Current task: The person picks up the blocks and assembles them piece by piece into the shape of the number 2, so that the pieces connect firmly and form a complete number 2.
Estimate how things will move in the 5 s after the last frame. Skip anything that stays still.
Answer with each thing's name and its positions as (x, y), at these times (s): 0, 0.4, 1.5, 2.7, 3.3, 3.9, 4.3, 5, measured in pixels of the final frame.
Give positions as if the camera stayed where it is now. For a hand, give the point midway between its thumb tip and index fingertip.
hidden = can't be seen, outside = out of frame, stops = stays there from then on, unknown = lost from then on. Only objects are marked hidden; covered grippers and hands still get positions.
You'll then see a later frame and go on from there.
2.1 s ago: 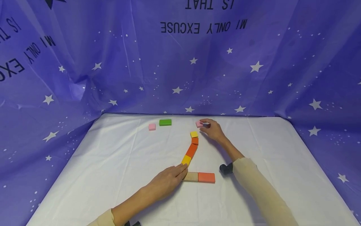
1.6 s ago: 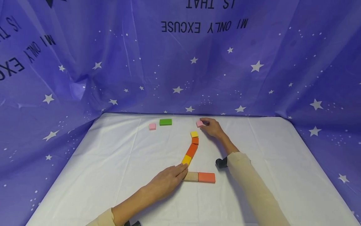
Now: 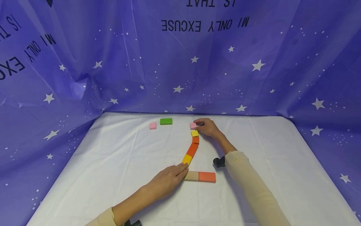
left hand: (183, 175) (183, 175) (183, 175) (183, 174) (180, 157) (164, 124) (163, 120) (167, 120)
right hand: (194, 126) (193, 125) (194, 123) (190, 135) unknown

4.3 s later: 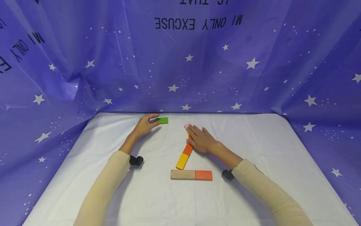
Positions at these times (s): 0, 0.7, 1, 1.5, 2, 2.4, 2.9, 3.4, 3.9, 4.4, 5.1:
green rectangular block: (162, 121) (162, 120) (162, 120) (171, 121) (177, 123) stops
left hand: (158, 119) (162, 120) (162, 121) (170, 121) (176, 123) (178, 123) (178, 123) (178, 122) (164, 119) (148, 123) (150, 125)

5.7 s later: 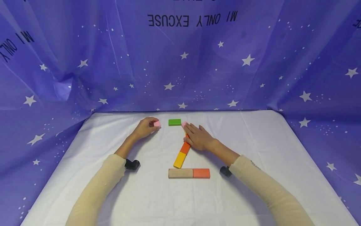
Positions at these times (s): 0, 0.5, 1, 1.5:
small pink block: (157, 124) (163, 124) stops
left hand: (157, 124) (164, 124) stops

